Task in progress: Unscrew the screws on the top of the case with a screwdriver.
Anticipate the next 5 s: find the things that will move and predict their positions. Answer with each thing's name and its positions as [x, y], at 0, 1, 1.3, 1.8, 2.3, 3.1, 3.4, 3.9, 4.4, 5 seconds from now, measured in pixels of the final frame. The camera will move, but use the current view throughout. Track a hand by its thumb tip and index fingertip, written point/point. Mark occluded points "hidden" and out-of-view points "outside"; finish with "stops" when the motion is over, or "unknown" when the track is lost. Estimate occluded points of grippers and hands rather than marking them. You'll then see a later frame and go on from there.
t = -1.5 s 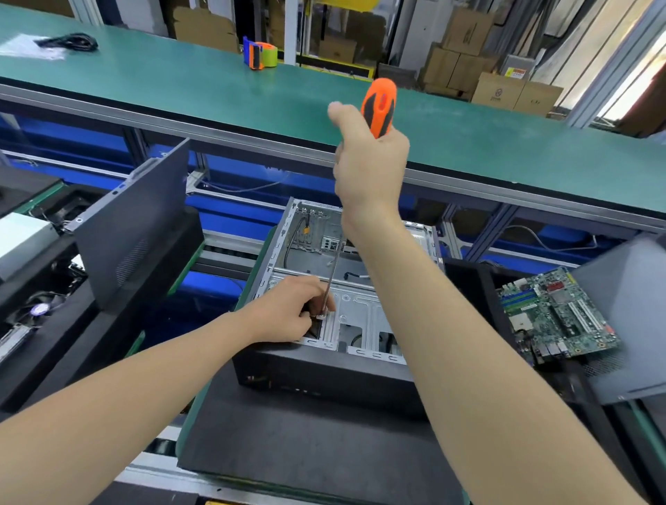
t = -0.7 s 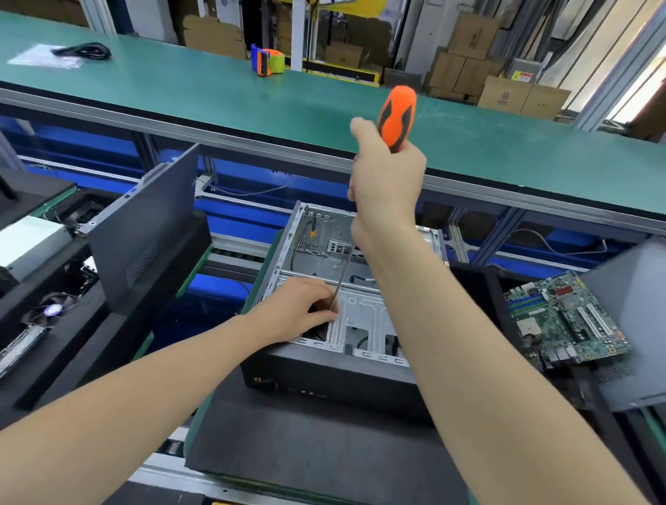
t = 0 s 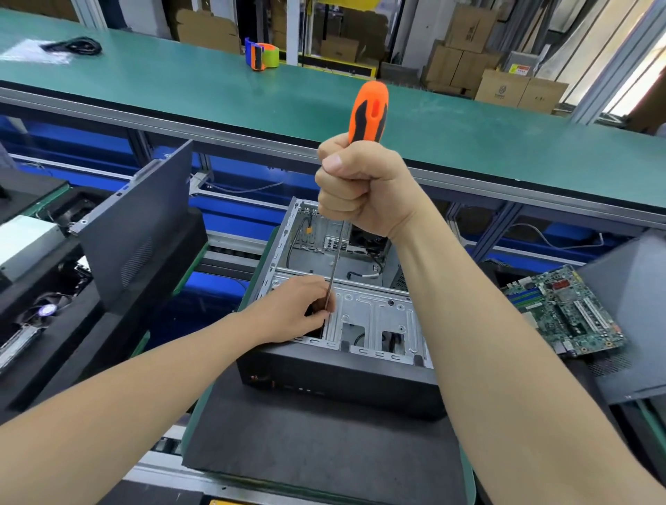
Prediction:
orange and black screwdriver: [366, 127] [360, 129] [392, 145] [365, 130] [377, 128] [353, 117] [374, 120] [364, 118] [364, 123] [362, 123]
left hand: [328, 313]/[331, 315] [327, 312]/[330, 314] [327, 312]/[333, 314] [332, 312]/[335, 312] [301, 302]/[335, 300] [350, 267]/[315, 286] [347, 271]/[313, 284] stops
right hand: [316, 171]/[358, 162] [307, 152]/[350, 173] [357, 138]/[371, 189] [313, 180]/[351, 178] [334, 128]/[365, 165] [320, 125]/[334, 154] [334, 117]/[364, 153] [324, 123]/[352, 146] [381, 114]/[361, 132] [386, 102]/[336, 143]

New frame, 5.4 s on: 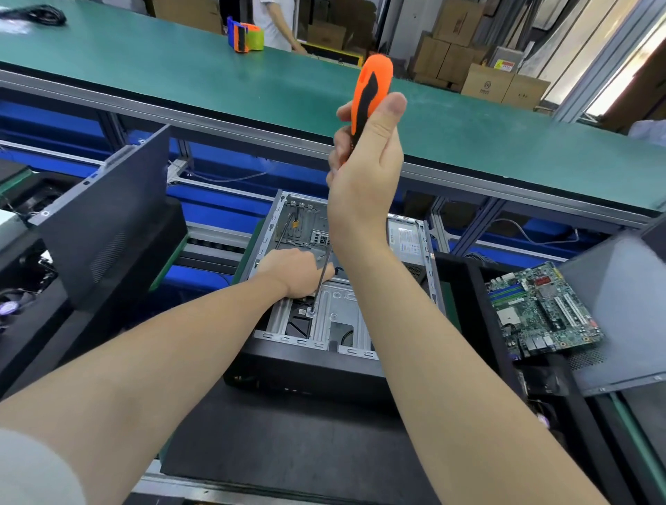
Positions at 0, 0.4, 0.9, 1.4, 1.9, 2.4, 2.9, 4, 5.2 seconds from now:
orange and black screwdriver: [364, 112] [372, 111] [342, 118] [362, 106] [387, 90] [429, 85] [550, 253] [624, 229] [232, 114]
left hand: [318, 271]/[301, 281] [330, 268]/[301, 279] [330, 265]/[298, 280] [332, 264]/[300, 281] [311, 286]/[331, 279] [348, 302]/[342, 300] [494, 352]/[494, 351] [490, 292]/[487, 254] [227, 278]/[260, 278]
right hand: [393, 108]/[334, 126] [353, 99]/[356, 144] [368, 86]/[326, 112] [397, 81]/[344, 94] [429, 63]/[368, 83] [472, 56]/[400, 82] [539, 237]/[526, 253] [620, 200]/[619, 245] [247, 54]/[207, 95]

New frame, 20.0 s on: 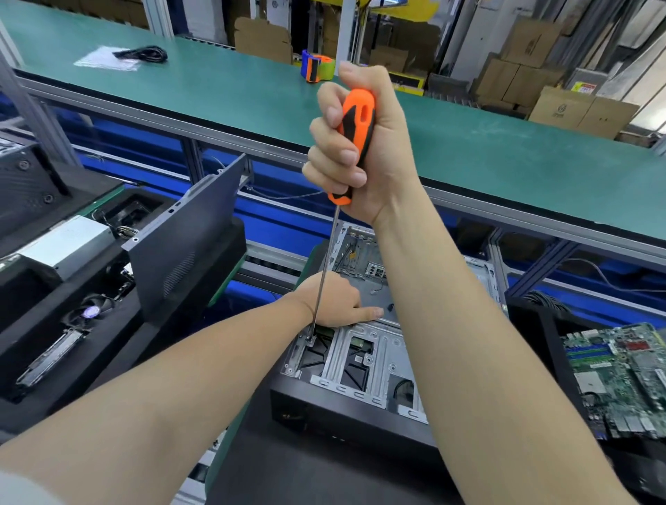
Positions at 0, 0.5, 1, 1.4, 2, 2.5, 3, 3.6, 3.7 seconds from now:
orange and black screwdriver: hidden [337, 162] [355, 155] [358, 158] [346, 163] [361, 152] [372, 147] [370, 156] [369, 156]

